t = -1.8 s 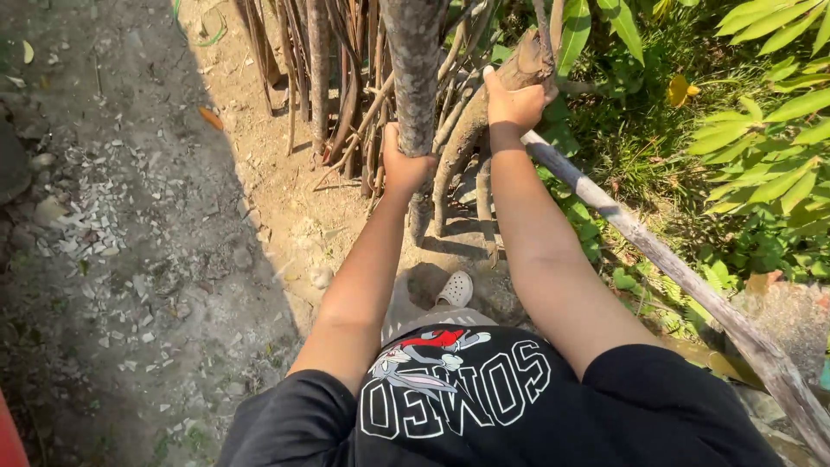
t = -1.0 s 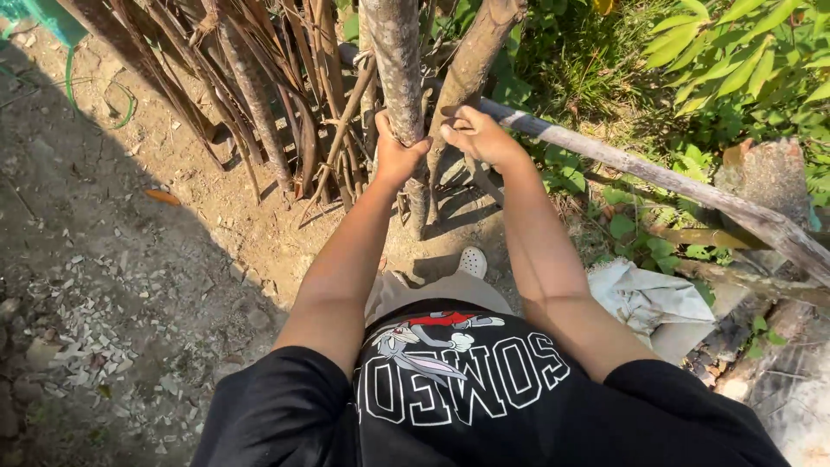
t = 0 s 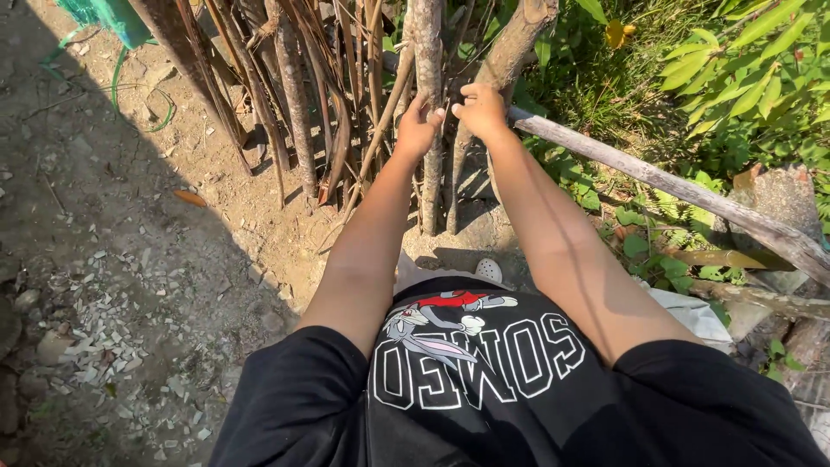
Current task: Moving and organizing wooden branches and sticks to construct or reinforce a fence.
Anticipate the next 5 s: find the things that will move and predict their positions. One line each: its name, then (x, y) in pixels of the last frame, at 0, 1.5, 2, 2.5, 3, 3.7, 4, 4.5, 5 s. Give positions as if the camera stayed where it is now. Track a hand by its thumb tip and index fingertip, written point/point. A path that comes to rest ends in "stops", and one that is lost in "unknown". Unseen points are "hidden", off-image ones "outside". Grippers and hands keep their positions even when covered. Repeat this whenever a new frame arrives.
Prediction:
pale mottled wooden pole: (429, 80) (407, 185) stops
curved tapering brown branch: (495, 75) (499, 170) stops
short thick log with white patches: hidden (759, 429) (759, 429) (759, 429) (759, 429) (754, 426) (767, 424) outside outside
left hand: (446, 110)/(429, 87) (777, 364)/(771, 372) outside outside/(792, 466) (765, 445)/(753, 443) (704, 434)/(688, 425) (750, 454)/(725, 451) outside outside
right hand: (454, 104)/(463, 84) (728, 413)/(749, 410) outside outside outside (725, 442)/(754, 451) (753, 451)/(759, 455) outside outside

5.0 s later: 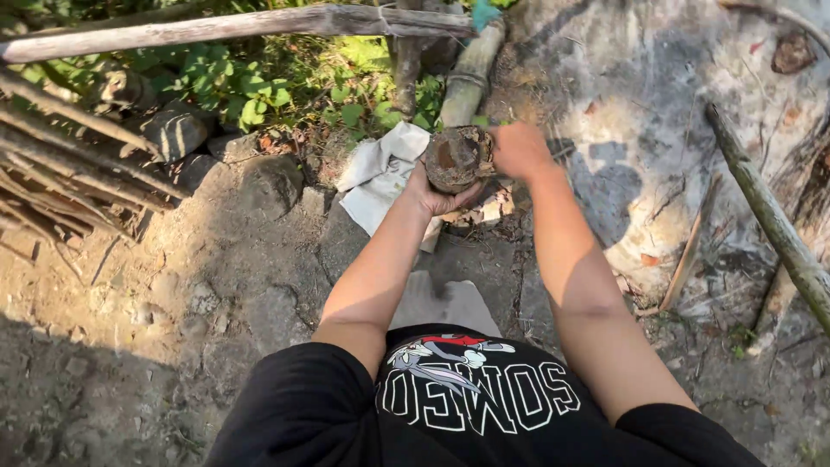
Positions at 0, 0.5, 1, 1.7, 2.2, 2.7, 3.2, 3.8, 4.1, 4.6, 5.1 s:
short thick log with white patches: (458, 161) (277, 189) (130, 173) (85, 132) (94, 107) (88, 109) (88, 109) (88, 109) (88, 109) hidden hidden
left hand: (440, 149)/(473, 152) (211, 187)/(252, 198) (39, 190)/(62, 173) (2, 138)/(20, 127) (37, 115)/(57, 111) (27, 54)/(73, 63) (74, 103)/(129, 90) (242, 245)/(281, 255) (328, 308)/(342, 289) (431, 240)/(442, 241) (518, 199)/(522, 198)
right hand: (498, 150)/(488, 140) (229, 159)/(254, 159) (98, 153)/(105, 155) (44, 106)/(47, 104) (39, 79)/(18, 50) outside (140, 116)/(163, 115) (267, 309)/(274, 310) (313, 331)/(328, 339) (416, 291)/(424, 293) (529, 245)/(534, 244)

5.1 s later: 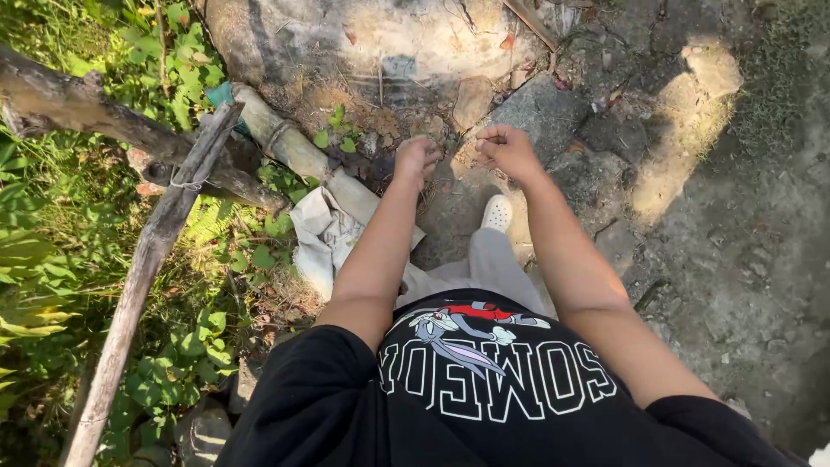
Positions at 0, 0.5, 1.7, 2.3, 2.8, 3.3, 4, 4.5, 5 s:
left hand: (428, 140)/(429, 137) (443, 30)/(439, 26) outside outside outside outside outside outside outside
right hand: (478, 146)/(478, 141) outside outside outside outside outside outside outside outside

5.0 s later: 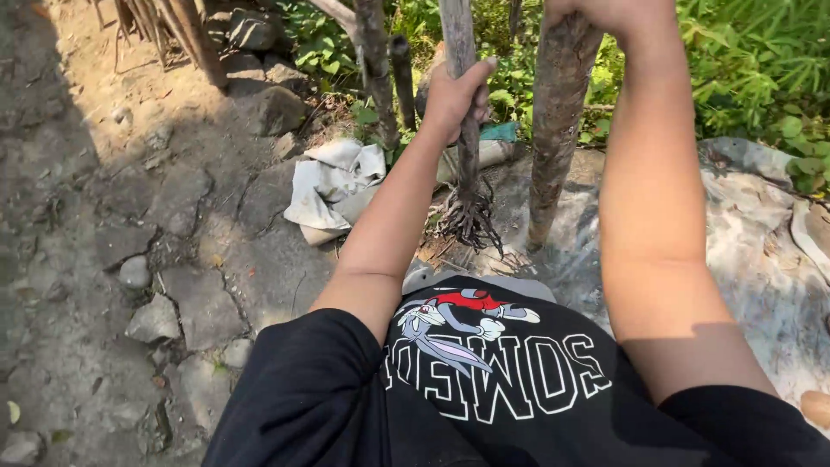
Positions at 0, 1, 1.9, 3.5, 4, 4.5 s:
curved gray branch with root tuft: (464, 104) (242, 188) outside outside outside outside
long thick rough-barked pole: (558, 104) (328, 126) (42, 90) outside outside outside
left hand: (490, 62)/(479, 81) (236, 153)/(246, 173) outside/(4, 197) outside outside outside
right hand: (531, 31)/(547, 18) (273, 122)/(263, 40) (34, 63)/(53, 9) outside unknown

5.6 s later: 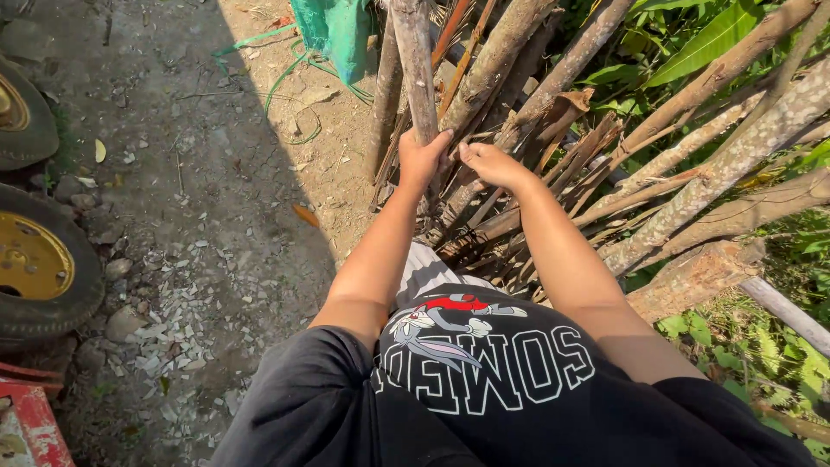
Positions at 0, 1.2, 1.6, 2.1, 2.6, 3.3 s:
curved gray branch with root tuft: (421, 110) (439, 104) (494, 127) (523, 213) (449, 250) (449, 250)
left hand: (449, 131)/(439, 142) (354, 152)/(367, 145) (417, 164)/(441, 192) (466, 192)/(470, 207) (451, 190)/(459, 195) (340, 165)/(366, 153)
right hand: (458, 145)/(454, 160) (441, 103)/(428, 108) (519, 98)/(519, 88) (537, 173)/(578, 159) (530, 189)/(535, 176) (393, 192)/(375, 175)

